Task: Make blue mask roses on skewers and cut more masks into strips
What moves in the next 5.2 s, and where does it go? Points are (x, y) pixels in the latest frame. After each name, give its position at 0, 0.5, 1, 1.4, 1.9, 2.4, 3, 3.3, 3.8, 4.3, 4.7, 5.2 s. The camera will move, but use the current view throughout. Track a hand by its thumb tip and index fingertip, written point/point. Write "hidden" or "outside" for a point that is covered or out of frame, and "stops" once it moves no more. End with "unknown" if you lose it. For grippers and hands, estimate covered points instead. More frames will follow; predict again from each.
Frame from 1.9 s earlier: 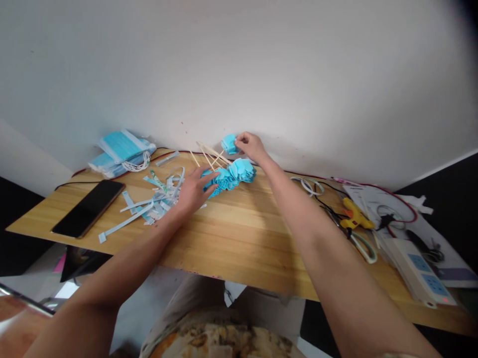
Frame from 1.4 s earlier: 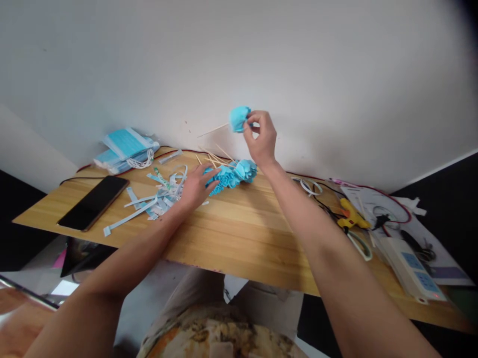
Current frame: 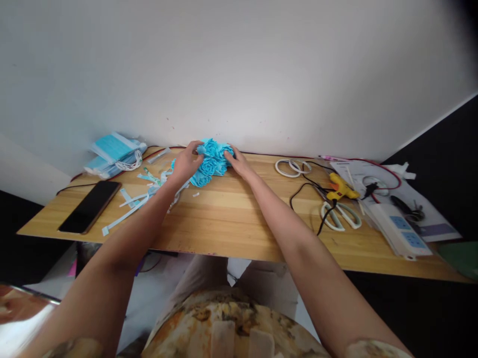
blue mask rose on a skewer: hidden (181, 167) (182, 168) (179, 162) (197, 166) (198, 170) (186, 164) (200, 165) (191, 166) (193, 152) (200, 156) (191, 166)
left hand: (202, 157)/(204, 145) (179, 155)/(178, 142) (176, 166)/(190, 162) (171, 157)/(178, 154) (187, 164)/(188, 163) (200, 176)/(197, 161) (196, 168)/(191, 155) (206, 166)/(202, 154) (194, 166)/(192, 153) (196, 144)/(194, 133) (205, 150)/(203, 142) (199, 161)/(193, 147)
right hand: (225, 151)/(225, 143) (247, 154)/(245, 147) (250, 159)/(244, 158) (249, 159)/(243, 160) (249, 159)/(243, 161) (231, 168)/(231, 149) (215, 175)/(208, 163) (214, 176)/(205, 157) (212, 178)/(206, 165) (216, 172)/(213, 152) (250, 151)/(251, 140) (247, 153)/(246, 143)

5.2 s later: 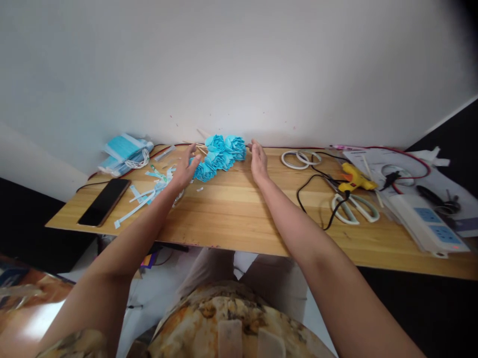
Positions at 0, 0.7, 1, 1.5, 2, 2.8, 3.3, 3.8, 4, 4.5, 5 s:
blue mask rose on a skewer: (194, 162) (212, 143) (210, 146) (212, 147) (202, 151) stops
small bunch of blue face masks: (123, 147) (123, 147) (123, 147) (123, 147) (123, 147) (124, 143) (123, 143) (114, 142) (145, 144) (240, 151) (241, 164)
left hand: (201, 156)/(196, 143) (220, 137)/(217, 132) (217, 147)/(212, 129) (218, 148)/(214, 127) (145, 142)/(143, 134) (126, 146)/(127, 154) (125, 148)/(123, 152) (121, 137)/(128, 145) unknown
right hand: (250, 146)/(249, 136) (247, 146)/(246, 137) (234, 151)/(241, 131) (222, 162)/(221, 142) (225, 160)/(223, 142) (228, 158)/(226, 140) (229, 158)/(226, 141) (230, 157)/(228, 140) (234, 150)/(232, 136) (242, 141)/(238, 144) (243, 160)/(246, 155)

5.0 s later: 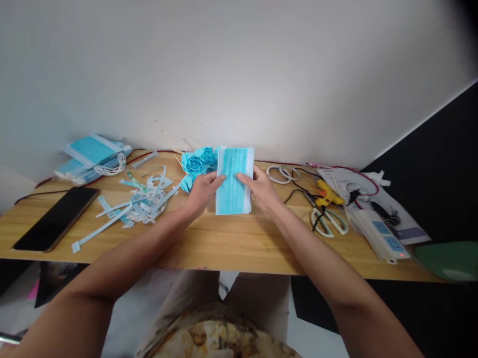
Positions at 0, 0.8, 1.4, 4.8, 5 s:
small bunch of blue face masks: (235, 180) (236, 180) (227, 183) (232, 191) (231, 194)
blue face mask: hidden hidden hidden (259, 182) (269, 178)
right hand: (236, 175)/(237, 169) (249, 176)/(249, 177) (255, 172)/(258, 175) (259, 172)/(258, 175) (262, 169)/(265, 177)

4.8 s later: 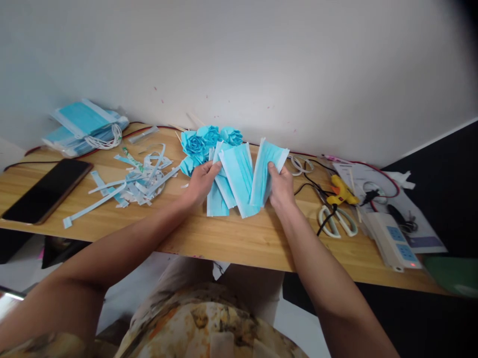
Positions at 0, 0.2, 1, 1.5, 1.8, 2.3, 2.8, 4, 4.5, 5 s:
blue face mask: (267, 171) (280, 167) hidden hidden (269, 198) (269, 179) (276, 181) (270, 191) (267, 204) (267, 204)
blue face mask: hidden hidden hidden hidden hidden hidden hidden hidden (241, 182) (296, 167)
right hand: (269, 159)/(267, 163) (273, 157)/(276, 166) (250, 171)/(248, 177) (252, 167)/(252, 176) (271, 156)/(259, 162) (279, 162)/(278, 161) (293, 152)/(284, 164) (266, 175)/(266, 172) (247, 175)/(256, 184) (300, 156)/(294, 165)

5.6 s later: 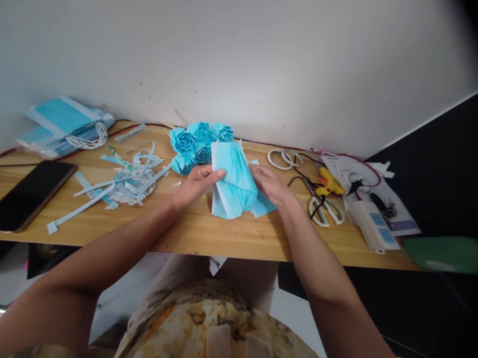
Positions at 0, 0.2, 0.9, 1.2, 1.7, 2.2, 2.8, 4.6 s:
small bunch of blue face masks: (232, 179) (233, 178) (220, 176) (218, 176) (229, 182) (260, 168) (254, 186) (252, 190)
blue face mask: (237, 177) (241, 174) (263, 177) (255, 186) (255, 200) hidden hidden hidden
blue face mask: hidden hidden hidden hidden hidden hidden (66, 117) (130, 58)
left hand: (226, 171)/(228, 180) (229, 172)/(227, 180) (220, 163)/(222, 154) (218, 162)/(220, 151) (226, 173)/(231, 171) (226, 166)/(228, 148) (59, 49)/(56, 45) (158, 116)/(149, 117)
right hand: (248, 165)/(235, 170) (251, 166)/(248, 166) (266, 159)/(262, 149) (254, 176)/(253, 160) (242, 171)/(230, 168) (275, 150)/(273, 158) (254, 174)/(253, 172) (275, 149)/(251, 154)

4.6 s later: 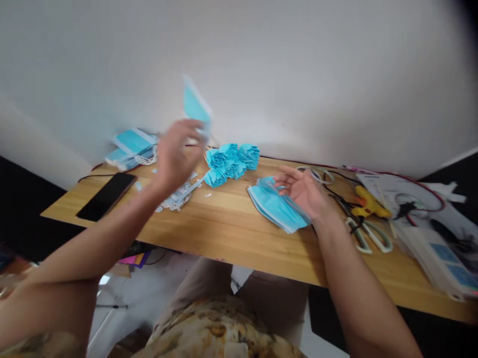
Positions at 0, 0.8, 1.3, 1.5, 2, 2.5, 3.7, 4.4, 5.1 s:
blue face mask: (196, 107) (278, 181) (277, 194) (277, 198) (277, 192) (310, 190) (293, 205) (276, 213) (308, 209)
left hand: (204, 141)/(198, 142) (267, 177)/(257, 188) (278, 229)/(282, 219) (271, 247)/(283, 230) (268, 187)/(261, 201) (279, 253)/(291, 233) (277, 259)/(289, 240) stops
right hand: (301, 166)/(277, 171) (282, 176)/(282, 178) unknown

